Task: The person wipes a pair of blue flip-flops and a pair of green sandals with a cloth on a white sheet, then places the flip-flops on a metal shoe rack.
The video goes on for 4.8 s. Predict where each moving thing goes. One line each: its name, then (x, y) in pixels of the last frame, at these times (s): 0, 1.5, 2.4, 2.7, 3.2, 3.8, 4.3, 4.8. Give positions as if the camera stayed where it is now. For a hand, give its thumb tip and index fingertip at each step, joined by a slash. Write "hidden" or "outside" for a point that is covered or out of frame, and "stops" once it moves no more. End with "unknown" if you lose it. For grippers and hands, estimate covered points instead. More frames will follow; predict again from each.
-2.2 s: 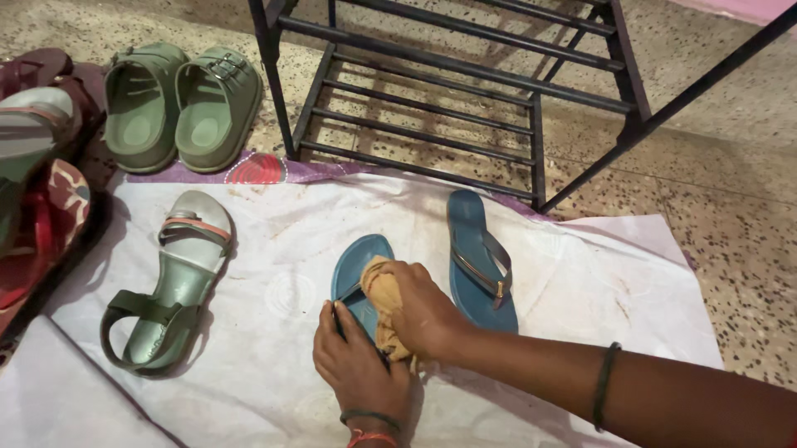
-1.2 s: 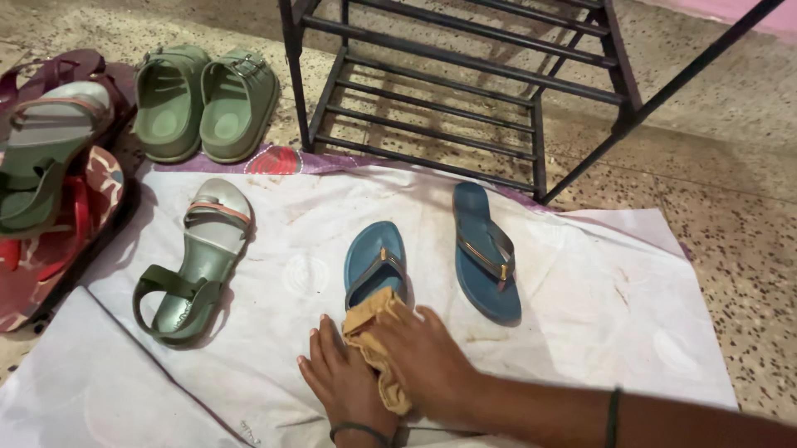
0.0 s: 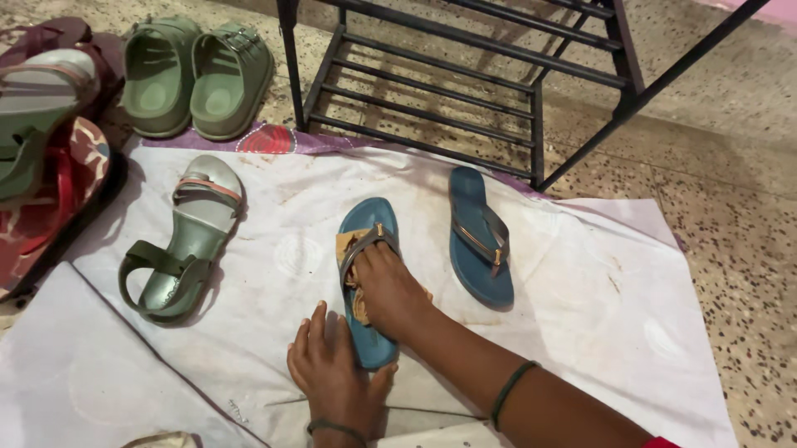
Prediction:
tan cloth: (357, 274) (368, 242) (334, 327) (383, 262) (366, 302) (509, 369) (591, 310) (565, 286)
blue flip-flop: (369, 286) (366, 289) (369, 261) (364, 289) (373, 293) (380, 295) stops
left hand: (393, 367)/(340, 312) (400, 350)/(332, 296) (387, 351)/(334, 297) (399, 350)/(334, 293) (388, 384)/(338, 288) (351, 357)/(343, 297) (434, 241)/(425, 243) (335, 250)/(347, 230)
right hand: (367, 290)/(355, 251) (375, 266)/(354, 235) (345, 328)/(325, 315) (389, 252)/(379, 232) (377, 308)/(362, 277) (529, 379)/(525, 363) (542, 274)/(564, 271) (515, 285)/(504, 270)

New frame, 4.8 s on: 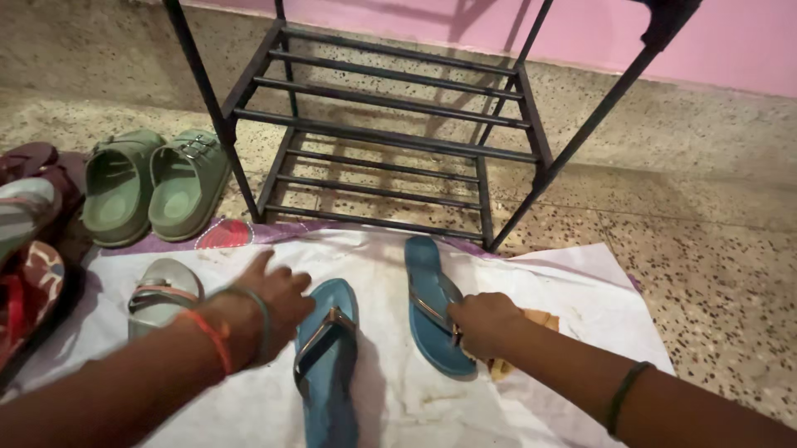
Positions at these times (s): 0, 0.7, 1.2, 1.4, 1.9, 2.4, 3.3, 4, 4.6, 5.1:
tan cloth: (523, 339) (463, 355) (469, 363) (449, 387) (435, 381) (462, 316) (377, 293) (395, 298) (370, 282) (411, 326)
blue flip-flop: (436, 307) (417, 333) (407, 335) (400, 329) (408, 332) (404, 352) (401, 360) (398, 361) (390, 363) (389, 360)
left hand: (287, 343)/(299, 320) (272, 350)/(288, 326) (305, 357)/(337, 319) (325, 340)/(345, 312) (324, 334)/(342, 320) (356, 319)/(377, 295) (370, 385)/(393, 346) (365, 379)/(393, 348) (372, 374)/(377, 365) (373, 372)/(376, 367)
right hand: (476, 345)/(465, 330) (422, 307)/(451, 308) (431, 328)/(440, 329) (414, 366)/(430, 349) (399, 343)/(415, 341) (427, 274)/(449, 286) (388, 299)/(363, 277) (392, 288)/(386, 271) (390, 296)/(365, 283) (433, 339)/(413, 326)

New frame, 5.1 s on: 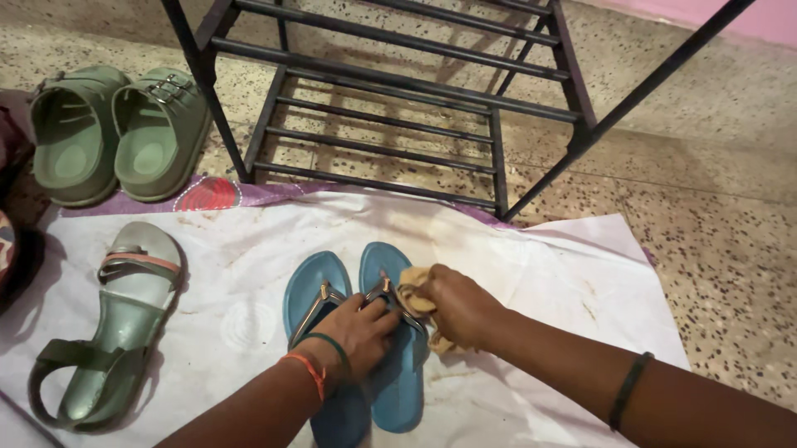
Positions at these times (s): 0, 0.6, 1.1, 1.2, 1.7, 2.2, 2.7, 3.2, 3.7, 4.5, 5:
tan cloth: (420, 302) (395, 355) (413, 343) (409, 332) (411, 319) (406, 355) (408, 396) (397, 363) (395, 363) (390, 375) (408, 365)
blue flip-flop: (395, 339) (389, 317) (393, 318) (395, 318) (396, 325) (392, 316) (394, 323) stops
left hand: (378, 351)/(380, 345) (366, 326)/(390, 263) (370, 305)/(387, 269) (366, 299)/(387, 273) (348, 309)/(385, 276) (340, 315)/(383, 268) (349, 318)/(385, 274) (383, 244)/(388, 244) (456, 149)/(463, 152) (480, 224)/(495, 216) (403, 255)/(395, 220)
right hand: (444, 317)/(421, 302) (402, 374)/(389, 336) (396, 397)/(385, 338) (387, 385)/(381, 324) (385, 366)/(370, 310) (390, 430)/(373, 360) (417, 437)/(387, 411) (429, 384)/(392, 366) (427, 386)/(392, 370) (415, 410)/(396, 378) (420, 380)/(395, 354)

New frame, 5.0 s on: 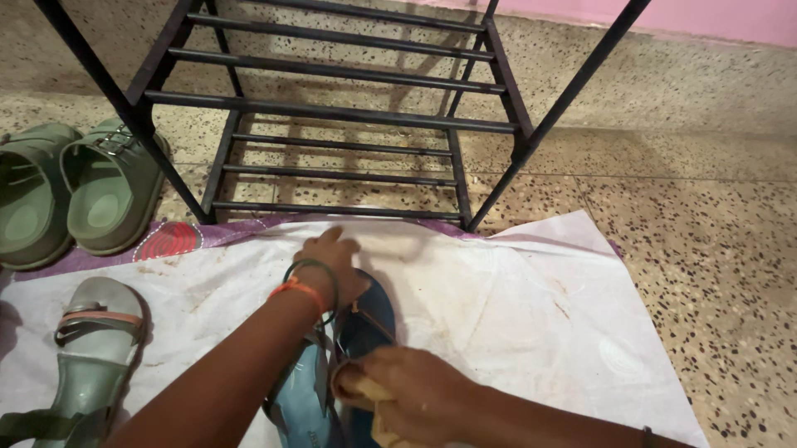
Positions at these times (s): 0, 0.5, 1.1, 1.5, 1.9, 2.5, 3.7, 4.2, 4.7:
tan cloth: (371, 401) (369, 309) (424, 366) (351, 284) (415, 357) (361, 363) (361, 362) (332, 302) (331, 290)
blue flip-flop: (366, 346) (371, 371) (366, 362) (369, 361) (362, 364) (363, 356) (354, 368) (335, 368) (335, 368)
left hand: (367, 284)/(358, 248) (341, 354)/(345, 288) (340, 362)/(336, 291) (339, 362)/(335, 293) (337, 364)/(334, 294) (303, 384)/(340, 290) (314, 361)/(328, 284) (344, 393)/(352, 348) (310, 385)/(323, 339)
right hand: (383, 415)/(358, 390) (375, 297)/(370, 282) (397, 351)/(387, 344) (370, 318)/(345, 293) (401, 346)/(392, 336) (378, 411)/(355, 350) (395, 371)/(362, 359) (365, 328)/(337, 318) (354, 296)/(325, 282)

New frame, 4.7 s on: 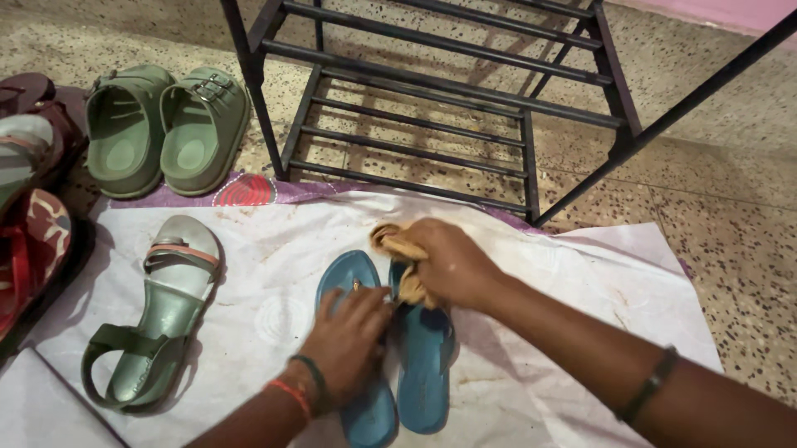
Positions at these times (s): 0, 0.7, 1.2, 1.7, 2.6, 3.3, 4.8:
tan cloth: (403, 261) (360, 345) (357, 376) (368, 345) (359, 249) (359, 247) (446, 282)
left hand: (372, 349)/(389, 308) (320, 316)/(335, 282) (334, 314)/(331, 279) (355, 358)/(345, 299) (376, 402)/(386, 340) (363, 340)/(383, 292) (401, 331)/(371, 317)
right hand: (426, 271)/(398, 253) (363, 396)/(342, 340) outside/(346, 397) (405, 359)/(378, 349) (354, 278)/(348, 276) (386, 255)/(368, 254) (477, 277)/(460, 277)

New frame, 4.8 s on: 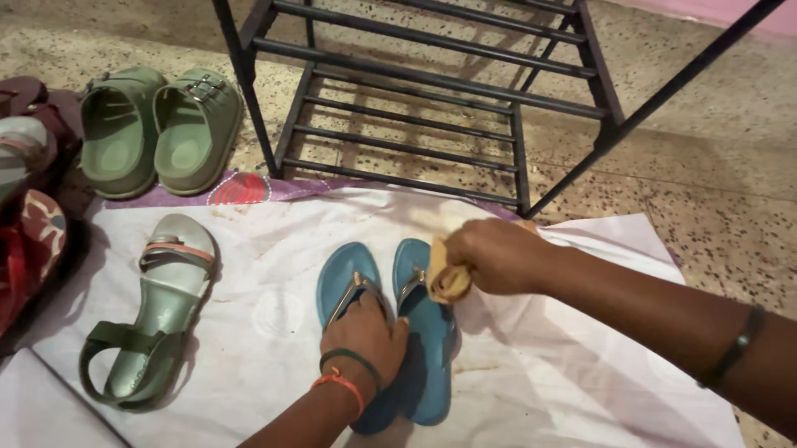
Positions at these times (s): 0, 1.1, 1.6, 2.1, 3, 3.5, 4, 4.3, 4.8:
tan cloth: (446, 274) (550, 218) (438, 400) (465, 212) (547, 389) (564, 219) hidden hidden hidden
blue flip-flop: (356, 326) (448, 313) (441, 280) (481, 337) (424, 265) (470, 260) (404, 225) (350, 196) outside
blue flip-flop: (423, 332) (433, 326) (385, 311) (410, 313) (361, 284) (403, 278) (418, 193) (571, 181) hidden
left hand: (402, 323)/(373, 310) (397, 291)/(415, 290) (397, 256)/(416, 255) (384, 215)/(403, 215) (374, 209)/(394, 211) (379, 212)/(399, 216) (346, 180)/(353, 195) (338, 182)/(325, 185) outside
right hand: (476, 268)/(459, 268) (569, 216)/(541, 206) (506, 395)/(448, 386) (497, 278)/(468, 239) (565, 381)/(545, 374) (568, 210)/(525, 180) (524, 385)/(490, 377) (453, 300)/(442, 300) (187, 120)/outside

